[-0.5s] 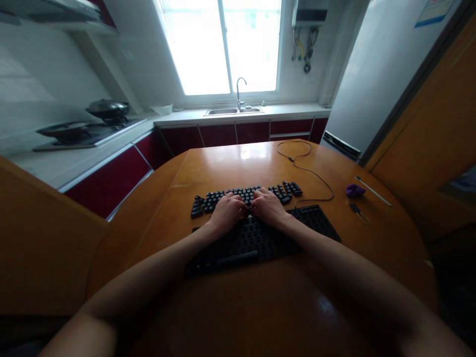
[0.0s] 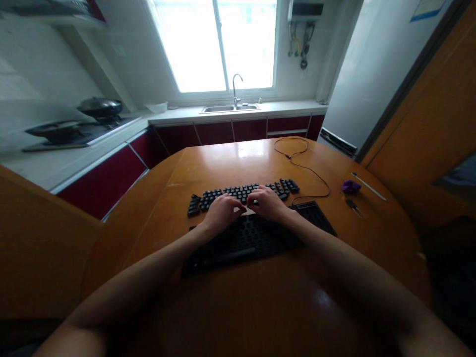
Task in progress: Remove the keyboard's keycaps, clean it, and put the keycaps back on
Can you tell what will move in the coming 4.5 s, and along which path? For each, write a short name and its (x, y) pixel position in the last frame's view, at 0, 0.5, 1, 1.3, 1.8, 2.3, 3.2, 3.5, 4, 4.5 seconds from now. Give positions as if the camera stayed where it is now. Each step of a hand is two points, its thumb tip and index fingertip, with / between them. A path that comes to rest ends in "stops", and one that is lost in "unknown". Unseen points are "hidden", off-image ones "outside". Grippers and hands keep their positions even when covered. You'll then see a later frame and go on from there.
small black keycap: (242, 210) (260, 246) (260, 248) (259, 248) (260, 249) (260, 248) hidden hidden hidden hidden
small black keycap: (249, 205) (266, 240) (268, 244) (268, 244) (269, 243) (269, 243) (267, 247) (266, 247) stops
left hand: (244, 211)/(246, 213) (262, 248)/(263, 250) (260, 247)/(262, 250) (260, 247)/(261, 250) (260, 247)/(261, 250) (260, 247)/(262, 250) (263, 250)/(262, 254) (263, 251)/(261, 255) (264, 254)/(259, 259) (264, 255)/(259, 259)
right hand: (250, 207)/(249, 207) (271, 244)/(264, 246) (272, 247)/(268, 251) (271, 247)/(267, 251) (272, 244)/(267, 248) (272, 244)/(268, 248) (270, 247)/(271, 253) (270, 247)/(272, 254) (273, 250)/(276, 259) (275, 250)/(275, 259)

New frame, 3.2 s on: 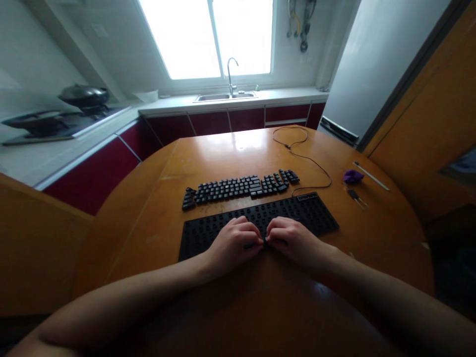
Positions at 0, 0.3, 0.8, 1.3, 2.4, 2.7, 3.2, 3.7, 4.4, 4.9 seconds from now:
small black keycap: (266, 241) (264, 241) (258, 247) (256, 248) (280, 248) stops
small black keycap: hidden hidden hidden hidden hidden (253, 195) (253, 198) (280, 234) (284, 239) (286, 243)
small black keycap: hidden hidden hidden hidden hidden (261, 193) (260, 195) (289, 217) (290, 236) (293, 236)
left hand: (262, 244)/(260, 248) (262, 245)/(260, 249) (263, 248)/(258, 252) (263, 249)/(258, 252) (262, 231)/(262, 233) (252, 194)/(254, 193) (254, 200)/(254, 203) (277, 236)/(279, 237) (280, 240)/(276, 244) (278, 240)/(276, 245)
right hand: (269, 241)/(270, 247) (269, 241)/(271, 248) (272, 244)/(275, 252) (275, 244)/(274, 253) (277, 231)/(270, 234) (269, 197)/(264, 198) (260, 196)/(260, 200) (288, 220)/(285, 219) (287, 234)/(288, 244) (291, 231)/(290, 235)

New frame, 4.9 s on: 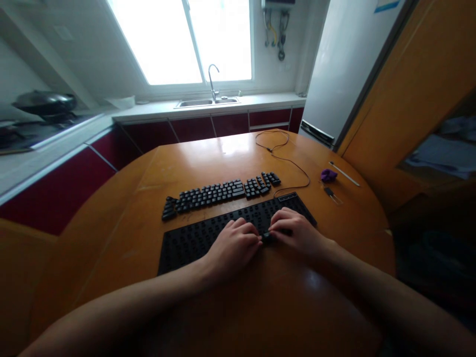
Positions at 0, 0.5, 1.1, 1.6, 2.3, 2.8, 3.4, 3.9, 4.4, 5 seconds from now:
black keyboard base: (242, 227) (242, 227) (244, 232) (239, 238) stops
small black keycap: (267, 237) (269, 247) (269, 247) (269, 247) (269, 247) (269, 247) (269, 247) (269, 247) (269, 247) hidden
small black keycap: hidden hidden hidden (246, 197) (255, 208) (275, 243) (276, 247) (275, 244) (275, 244) hidden
small black keycap: hidden hidden hidden (252, 195) (263, 197) (280, 241) (282, 245) (283, 242) (283, 242) hidden
small black keycap: hidden hidden hidden hidden hidden hidden hidden hidden (251, 192) (274, 213)
small black keycap: hidden hidden hidden hidden hidden hidden hidden hidden (257, 191) (286, 214)
left hand: (260, 242)/(259, 247) (256, 245)/(255, 210) (245, 261)/(253, 210) (248, 198)/(248, 199) (256, 209)/(259, 210) (275, 245)/(278, 247) (277, 249)/(274, 253) (249, 192)/(251, 190) (255, 193)/(254, 192) (272, 220)/(276, 216)
right hand: (272, 232)/(272, 236) (297, 196)/(293, 196) (301, 193)/(296, 192) (256, 194)/(253, 195) (265, 200)/(262, 198) (285, 243)/(282, 244) (286, 246)/(285, 254) (267, 199)/(263, 199) (257, 196)/(258, 198) (287, 216)/(286, 217)

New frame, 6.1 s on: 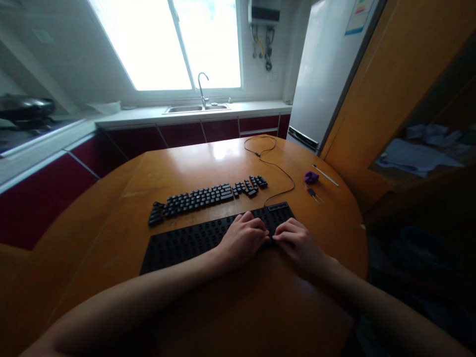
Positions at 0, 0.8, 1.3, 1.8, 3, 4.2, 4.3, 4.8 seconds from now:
wide black keycap: (251, 192) (251, 192) (251, 192) (255, 193) (288, 236) stops
left hand: (269, 238)/(268, 241) (267, 239)/(270, 234) (264, 241)/(269, 237) (253, 196)/(254, 195) (286, 239)/(290, 240) (258, 212)/(261, 215) (259, 212)/(260, 217) (262, 209)/(262, 216)
right hand: (277, 240)/(275, 245) (295, 220)/(290, 220) (304, 213)/(299, 211) (297, 210)/(291, 210) (301, 214)/(295, 213) (305, 206)/(298, 205) (300, 201)/(294, 200) (267, 184)/(264, 184)

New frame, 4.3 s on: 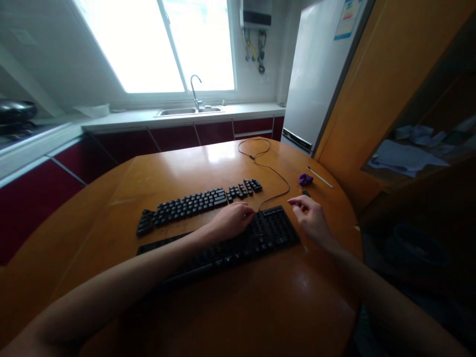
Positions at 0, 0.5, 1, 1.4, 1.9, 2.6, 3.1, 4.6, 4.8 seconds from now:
long black keycap: (258, 188) (258, 188) (257, 189) (258, 188) (259, 189) (295, 227) (291, 230) (293, 234) (293, 234)
right hand: (294, 205)/(288, 204) (262, 188)/(258, 188) (262, 189)/(257, 188) (260, 190)/(258, 188) (255, 191)/(261, 188) (299, 234)/(291, 226) (299, 235)/(288, 233) (255, 197)/(253, 200) (261, 196)/(261, 197)

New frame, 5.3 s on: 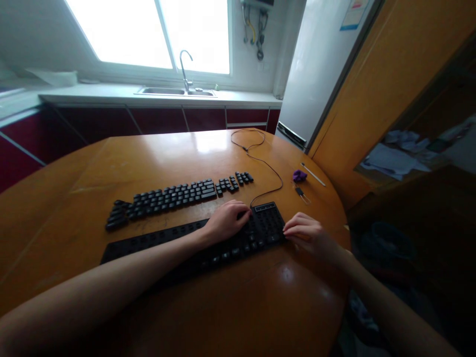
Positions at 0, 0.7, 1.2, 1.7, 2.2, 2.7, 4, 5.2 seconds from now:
small black keycap: hidden hidden hidden hidden (233, 191) (264, 222) (268, 234) hidden
small black keycap: hidden hidden hidden hidden (239, 190) (270, 211) (272, 232) (275, 232)
left hand: (250, 213)/(251, 219) (250, 213)/(250, 220) (250, 213)/(250, 220) (232, 194)/(234, 196) (235, 193)/(236, 194) (263, 224)/(264, 226) (267, 235)/(270, 238) (266, 226)/(262, 236)
right hand: (288, 237)/(285, 240) (287, 241)/(284, 245) (283, 190)/(279, 191) (240, 188)/(237, 189) (241, 192)/(239, 196) (272, 213)/(270, 215) (278, 235)/(272, 239) (247, 185)/(243, 184)

